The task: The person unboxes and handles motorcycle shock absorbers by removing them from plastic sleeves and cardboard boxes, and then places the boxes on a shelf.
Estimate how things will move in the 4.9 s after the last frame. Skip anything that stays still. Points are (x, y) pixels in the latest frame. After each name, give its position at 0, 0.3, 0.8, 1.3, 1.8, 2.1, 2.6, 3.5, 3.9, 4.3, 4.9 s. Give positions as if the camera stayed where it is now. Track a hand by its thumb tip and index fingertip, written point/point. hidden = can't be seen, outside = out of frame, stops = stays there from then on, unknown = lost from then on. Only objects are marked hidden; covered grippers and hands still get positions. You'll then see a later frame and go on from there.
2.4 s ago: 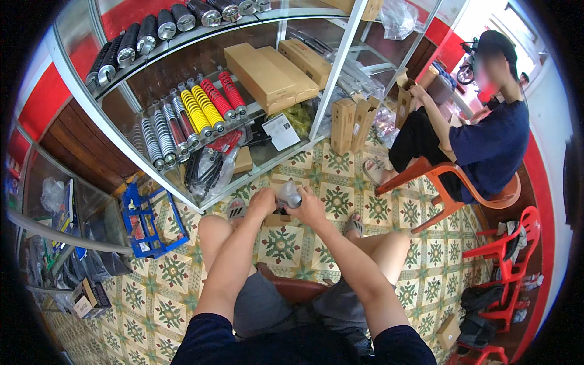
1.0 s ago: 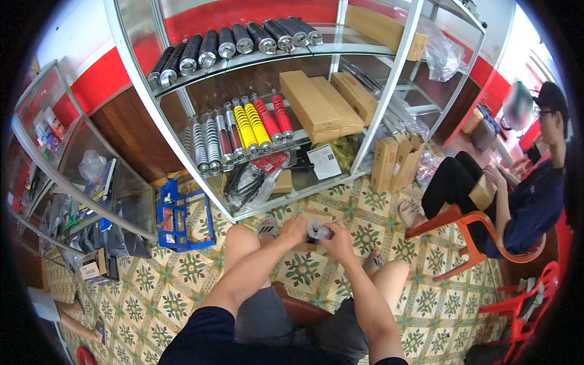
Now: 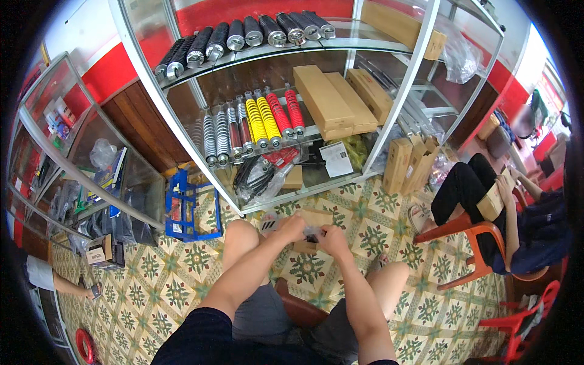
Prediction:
shock absorber in plastic sleeve: (313, 235) (318, 234) (318, 234) (319, 232) (317, 233) (319, 232) (320, 229) (323, 228) (323, 228) (323, 228) hidden
left hand: (304, 236)/(302, 228) (314, 227)/(311, 221) (309, 236)/(309, 232) (310, 235)/(314, 228) (304, 226)/(303, 226) (308, 226)/(308, 225) (302, 212)/(295, 201) (305, 216)/(302, 215) (310, 217)/(309, 219) (311, 225)/(305, 216) (308, 227)/(312, 217)
right hand: (321, 233)/(322, 233) (329, 229)/(328, 229) (324, 237)/(324, 229) (324, 236)/(322, 225) (322, 235)/(321, 227) (326, 236)/(325, 228) (325, 232)/(325, 225) (336, 224)/(333, 225) (333, 228)/(339, 218) (336, 224)/(337, 215) (329, 231)/(332, 224)

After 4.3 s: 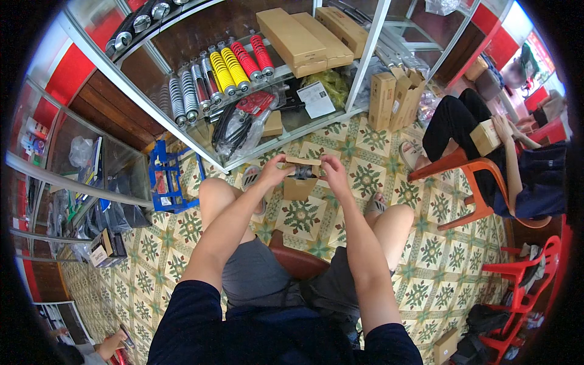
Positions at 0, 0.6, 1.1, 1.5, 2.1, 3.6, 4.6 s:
left hand: (296, 169)/(289, 161) (292, 171)/(296, 160) (292, 172)/(292, 160) (293, 181)/(293, 162) (295, 179)/(292, 159) (295, 168)/(291, 159) (294, 165)/(293, 157)
right hand: (322, 164)/(323, 155) (317, 173)/(319, 165) (317, 174)/(319, 166) (318, 172)/(319, 168) (316, 168)/(316, 166) (315, 166)/(323, 165) (306, 175)/(307, 177)

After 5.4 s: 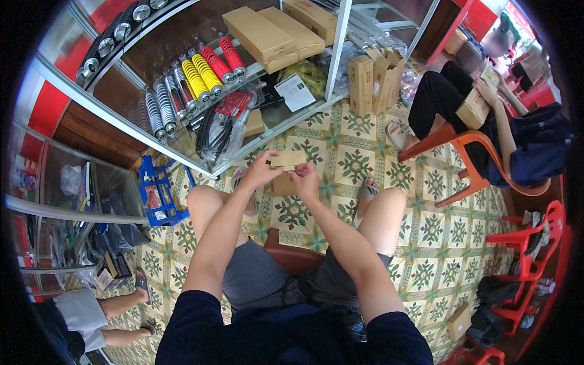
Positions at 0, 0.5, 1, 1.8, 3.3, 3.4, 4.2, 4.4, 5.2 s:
long brown cardboard box: (287, 172) (285, 173) (285, 173) (286, 173) (299, 189) (299, 190) (315, 193) (317, 195) (312, 190)
left hand: (280, 168)/(276, 155) (283, 173)/(275, 154) (279, 173)/(275, 153) (281, 174)/(277, 154) (305, 195)/(294, 177) (305, 197)/(298, 181) (286, 179)/(280, 191) (287, 188)/(286, 206) (293, 196)/(299, 202)
right hand: (290, 172)/(297, 168) (290, 172)/(295, 169) (289, 170)/(292, 169) (292, 168)/(293, 167) (299, 173)/(313, 179) (298, 174)/(315, 178) (334, 194)/(349, 190) (333, 192)/(348, 188) (316, 187)/(331, 180)

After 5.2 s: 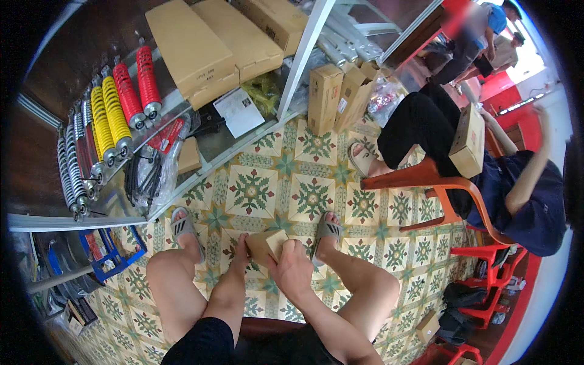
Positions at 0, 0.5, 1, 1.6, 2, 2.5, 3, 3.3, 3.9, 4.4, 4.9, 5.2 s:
long brown cardboard box: (266, 247) (289, 238) (328, 170) (289, 94) (279, 103) (271, 59) (233, 16) (240, 12) (241, 17) stops
left hand: (244, 233)/(252, 238) (236, 213)/(240, 218) (312, 76)/(252, 59) (281, 5)/(256, 9) (268, 18)/(249, 20) (282, 199)/(275, 169) (266, 253)/(263, 233) (269, 247)/(265, 230) (258, 214)/(261, 196) (255, 211)/(256, 206) (287, 206)/(277, 207) (283, 214)/(273, 216)
right hand: (270, 257)/(288, 249) (316, 240)/(340, 231) (374, 210)/(376, 197) (326, 162)/(328, 162) unknown

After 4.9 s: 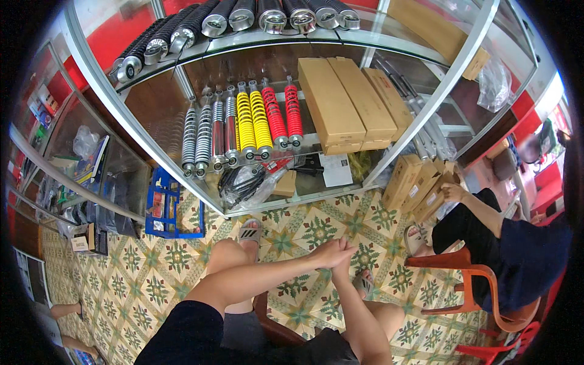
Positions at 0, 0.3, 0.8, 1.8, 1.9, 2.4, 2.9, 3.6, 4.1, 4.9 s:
left hand: (354, 247)/(343, 248) (350, 251)/(338, 253) (353, 251)/(339, 253) outside/(477, 297) outside/(489, 314) outside/(507, 319) outside/(517, 313) outside/(522, 309) (432, 348)/(462, 311) (308, 329)/(302, 320)
right hand: (334, 242)/(332, 242) (334, 242)/(331, 245) (335, 244)/(334, 244) (337, 239)/(349, 236) (340, 237)/(351, 234) (338, 236)/(349, 234) (333, 237)/(347, 235) (329, 238)/(345, 234) (322, 244)/(343, 235) (319, 245)/(336, 234)

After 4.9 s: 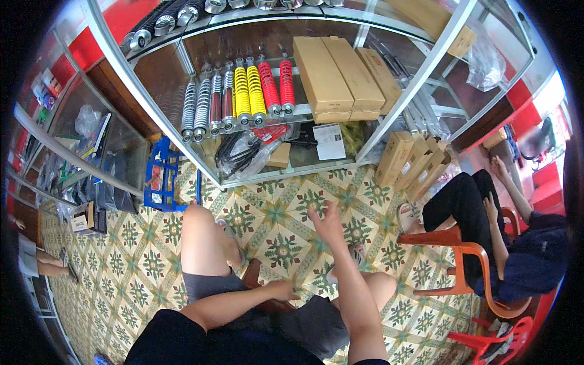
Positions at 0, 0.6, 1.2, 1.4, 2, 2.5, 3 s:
left hand: (300, 300)/(294, 292) (303, 306)/(282, 313) (315, 287)/(300, 293) (316, 275)/(302, 283) (324, 267)/(309, 277) (315, 276)/(307, 285) (306, 269)/(299, 269)
right hand: (311, 211)/(328, 202) (300, 211)/(312, 203) (311, 194)/(321, 186) (311, 185)/(319, 176) (353, 104)/(350, 117) (346, 89)/(341, 98) (335, 87)/(333, 97)

